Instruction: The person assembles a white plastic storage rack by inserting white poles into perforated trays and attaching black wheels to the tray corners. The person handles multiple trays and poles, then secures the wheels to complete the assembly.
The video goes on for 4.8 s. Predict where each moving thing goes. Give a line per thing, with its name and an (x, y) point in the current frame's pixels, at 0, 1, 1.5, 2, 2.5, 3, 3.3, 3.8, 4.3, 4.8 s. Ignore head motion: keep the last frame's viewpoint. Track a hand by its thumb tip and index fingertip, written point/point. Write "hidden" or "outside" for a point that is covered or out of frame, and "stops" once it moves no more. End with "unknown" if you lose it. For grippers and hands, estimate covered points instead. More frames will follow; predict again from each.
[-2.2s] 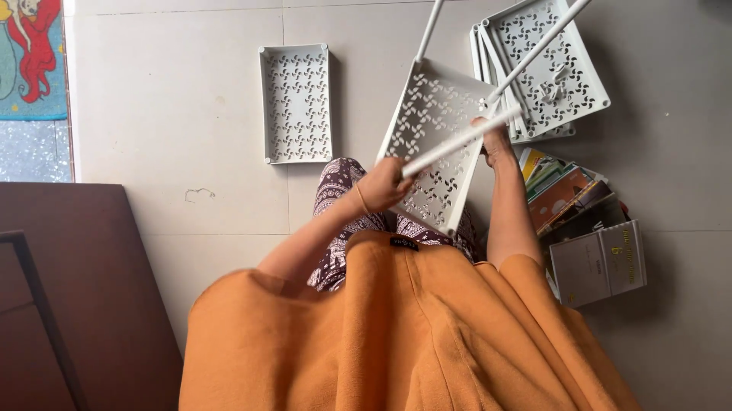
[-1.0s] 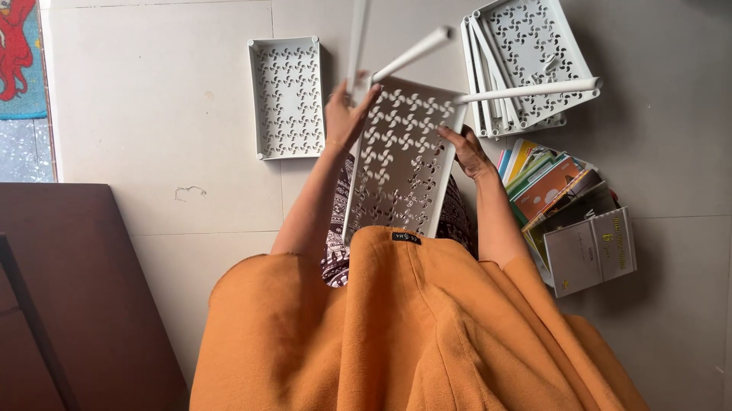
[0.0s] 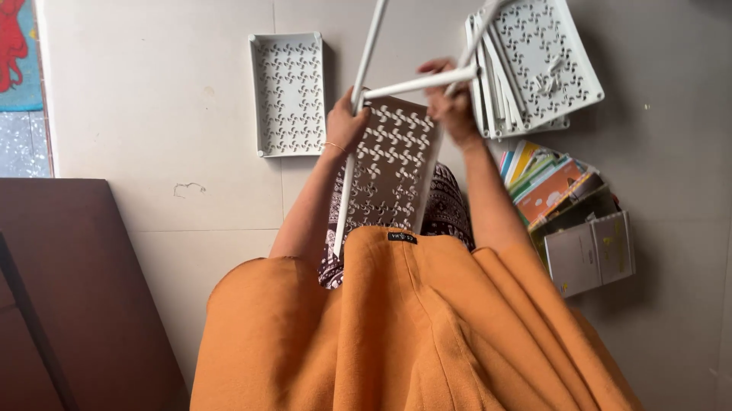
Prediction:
white perforated tray: (389, 169) (359, 112) (376, 117) (392, 100) (435, 103) (420, 106) hidden hidden hidden hidden
white perforated tray: (288, 95) (288, 95) (288, 95) (288, 95) (295, 90) (414, 77) (434, 91) (512, 69) (544, 78) (511, 77)
white plastic pole: (369, 51) (264, 43) (297, 52) (386, 81) (464, 102) hidden hidden hidden hidden hidden
white plastic pole: (417, 83) (368, 83) (357, 127) (359, 92) (418, 107) hidden hidden hidden hidden hidden
white plastic pole: (478, 40) (380, 77) (384, 113) (363, 92) (426, 106) hidden hidden hidden hidden hidden
left hand: (366, 112)/(355, 89) (296, 70)/(297, 68) (303, 75)/(288, 73) (366, 130)/(361, 103) (318, 155)/(330, 147) (410, 169)/(434, 162) (443, 182)/(465, 173) (454, 143)/(448, 114) (466, 148)/(444, 124) (438, 109)/(448, 118)
right hand: (427, 78)/(423, 78) (387, 130)/(396, 128) (429, 125)/(431, 123) (430, 117)/(438, 112) (467, 127)/(466, 126) (469, 117)/(461, 125) (486, 117)/(480, 135) (557, 113)/(548, 110) (583, 100)/(601, 91) (531, 112)/(547, 110)

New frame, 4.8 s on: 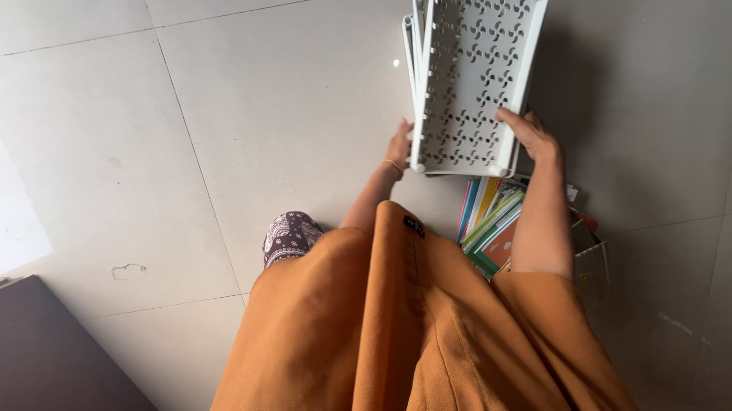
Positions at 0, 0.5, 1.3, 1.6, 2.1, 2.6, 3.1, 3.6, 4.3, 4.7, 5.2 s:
white perforated tray: hidden hidden hidden hidden hidden hidden hidden hidden (310, 114) (321, 114) (336, 106)
white perforated tray: (475, 80) (378, 106) (343, 110) (331, 101) (300, 105) (306, 109) (318, 114) (311, 119) (449, 105) (428, 104) (415, 122)
white plastic pole: hidden hidden hidden hidden hidden hidden hidden hidden (255, 123) (268, 123) (278, 119)
white plastic pole: hidden hidden hidden hidden hidden hidden hidden hidden (267, 118) (281, 120) (291, 112)
left hand: (404, 120)/(415, 124) (339, 145)/(333, 137) (298, 139)/(289, 127) (314, 152)/(303, 142) (268, 149)/(260, 138) (274, 157)/(283, 145) (287, 150)/(293, 148) (276, 148)/(279, 151) (269, 165)/(261, 156) (290, 166)/(282, 159) (322, 177)/(306, 152)
right hand: (499, 118)/(515, 108) (403, 138)/(414, 130) (417, 113)/(415, 103) (398, 130)/(387, 133) (352, 141)/(359, 155) (357, 144)/(370, 147) (376, 143)/(385, 154) (369, 148)/(380, 160) (474, 145)/(480, 154) (461, 151)/(464, 149) (314, 152)/(323, 126)

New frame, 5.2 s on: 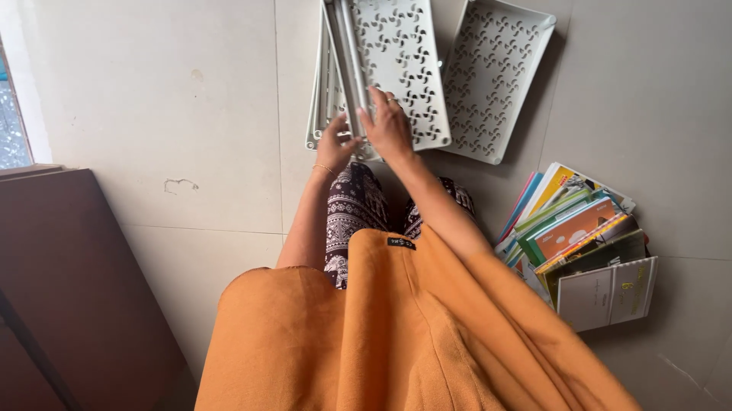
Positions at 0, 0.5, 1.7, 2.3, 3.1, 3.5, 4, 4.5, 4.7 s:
white perforated tray: (389, 69) (393, 75) (344, 69) (316, 62) (306, 61) (312, 65) (303, 62) (323, 64) (327, 64)
white perforated tray: hidden hidden (389, 69) (389, 69) (396, 69) (393, 70) (402, 86) stops
white plastic pole: (347, 57) (348, 55) (486, 78) stops
white plastic pole: (352, 57) (355, 56) (490, 76) (511, 107) stops
white plastic pole: (358, 57) (360, 55) (498, 79) (519, 111) stops
pair of white poles: hidden hidden hidden hidden (365, 63) (365, 63) (370, 58) (384, 57) (383, 61)
left hand: (359, 140)/(349, 111) (366, 153)/(351, 118) (302, 138)/(296, 107) (289, 133)/(280, 104) (278, 128)/(264, 100) (282, 128)/(268, 100) (279, 129)/(265, 101) (291, 129)/(280, 100) (294, 129)/(284, 100)
right hand: (359, 112)/(373, 87) (366, 117)/(379, 92) (415, 138)/(438, 107) (446, 105)/(448, 99) (377, 103)/(418, 75) (357, 115)/(402, 80) (375, 113)/(393, 92) (384, 107)/(394, 89) (390, 103)/(395, 88)

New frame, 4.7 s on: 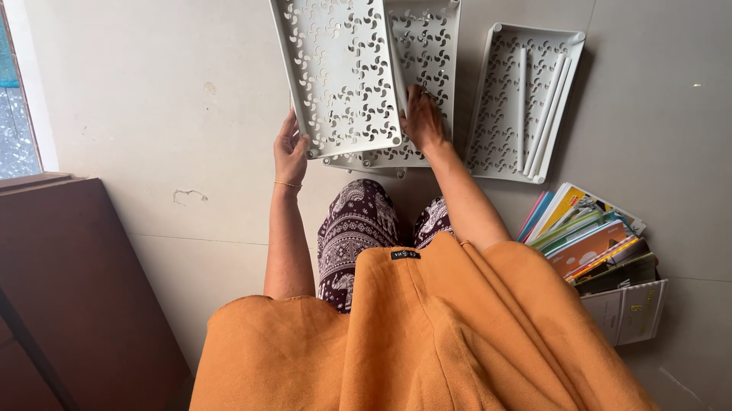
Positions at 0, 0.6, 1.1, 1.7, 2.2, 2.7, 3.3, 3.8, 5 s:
white perforated tray: (340, 71) (354, 59) (359, 99) (347, 131) (347, 128) (335, 125) (314, 121) (340, 119) (383, 125)
pair of white poles: (398, 69) (414, 56) (415, 95) (403, 113) (429, 127) (420, 131) (471, 131) (508, 138) (508, 138)
left hand: (306, 137)/(295, 107) (312, 140)/(304, 109) (324, 166)/(318, 140) (332, 185)/(324, 166) (342, 182)/(331, 161) (334, 178)/(323, 161) (322, 174)/(314, 163) (330, 162)/(325, 152) (353, 167)/(351, 150)
right hand: (403, 110)/(409, 95) (409, 113)/(415, 97) (411, 151)/(416, 141) (409, 158)/(405, 152) (422, 156)/(420, 152) (418, 166)/(419, 162) (448, 133)/(448, 137) (469, 145)/(476, 143) (452, 152)/(447, 146)

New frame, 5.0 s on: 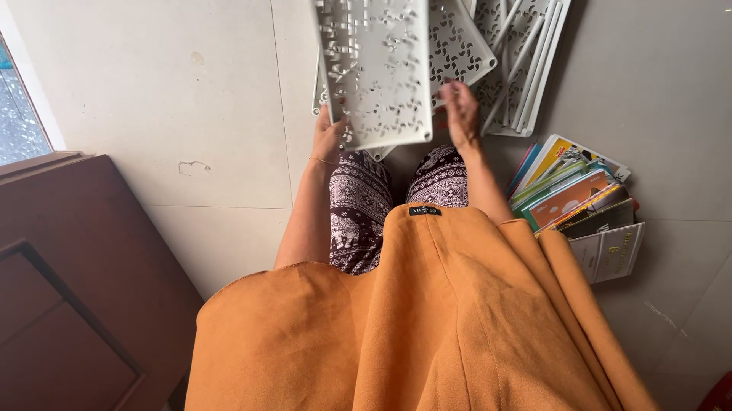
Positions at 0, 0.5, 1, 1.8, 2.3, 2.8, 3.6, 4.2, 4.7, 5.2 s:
white perforated tray: (375, 63) (513, 63) (514, 82) (464, 71) (464, 71) (464, 71) (443, 73) (438, 64) (466, 66) (547, 59)
white perforated tray: (440, 63) (409, 73) (363, 67) (383, 71) (390, 76) (361, 72) (447, 70) (446, 65) (476, 68) (569, 64)
small white plastic clip: hidden hidden hidden (401, 88) (413, 94) (467, 87) hidden hidden hidden hidden
left hand: (347, 114)/(344, 96) (342, 89)/(343, 69) (309, 108)/(306, 96) (340, 130)/(332, 112) (334, 136)/(330, 111) (323, 134)/(315, 110) (386, 122)/(379, 106) (392, 122)/(387, 101) (409, 118)/(406, 101) (357, 107)/(346, 83)
right hand: (450, 92)/(444, 87) (524, 114)/(522, 111) (536, 118)/(542, 116) (398, 91)/(402, 85) (414, 93)/(413, 89) (483, 86)/(481, 81) (472, 100)/(473, 110) (462, 105)/(477, 109) (475, 112)/(482, 112) (556, 110)/(563, 104)

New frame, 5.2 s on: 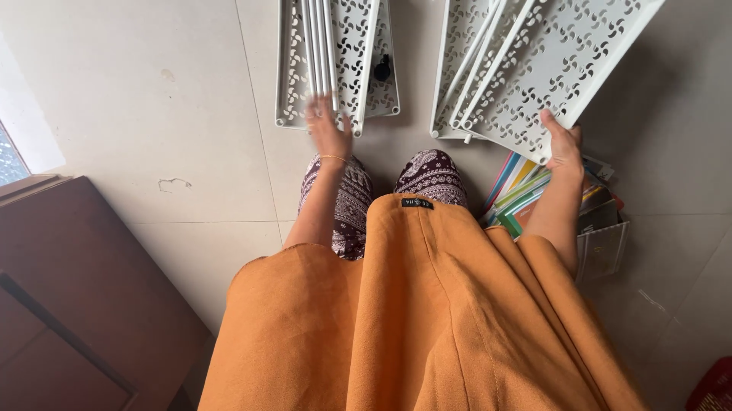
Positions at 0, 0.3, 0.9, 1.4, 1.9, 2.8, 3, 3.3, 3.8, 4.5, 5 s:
white perforated tray: (555, 66) (528, 80) (502, 69) (507, 62) stops
white perforated tray: (325, 57) (325, 57) (337, 63) (359, 75) (381, 83) (385, 76) (383, 77) (387, 75) (265, 81) (246, 92) (305, 69)
white tray holding black wheels: (380, 63) (380, 63) (380, 63) hidden hidden hidden hidden hidden (364, 45) (382, 38) (402, 56)
bunch of four white poles: (320, 51) (320, 51) (334, 61) (355, 64) (373, 60) (483, 59) (488, 50) stops
left hand: (343, 115)/(331, 91) (298, 123)/(256, 100) (309, 128)/(300, 119) (338, 156)/(335, 133) (353, 163)/(352, 141) (350, 153)/(351, 132) (350, 154)/(350, 132) (354, 150)/(355, 131) (253, 116)/(252, 112) (235, 126)/(236, 124) (312, 112)/(276, 101)
right hand: (543, 112)/(550, 105) (525, 125)/(537, 123) (508, 97)/(554, 77) (357, 94)/(392, 56) (389, 106)/(402, 81) (485, 81)/(508, 60) (480, 80)/(483, 72) (431, 104)/(442, 89) (402, 93)/(416, 81) (434, 84)/(433, 83) (452, 109)/(453, 108)

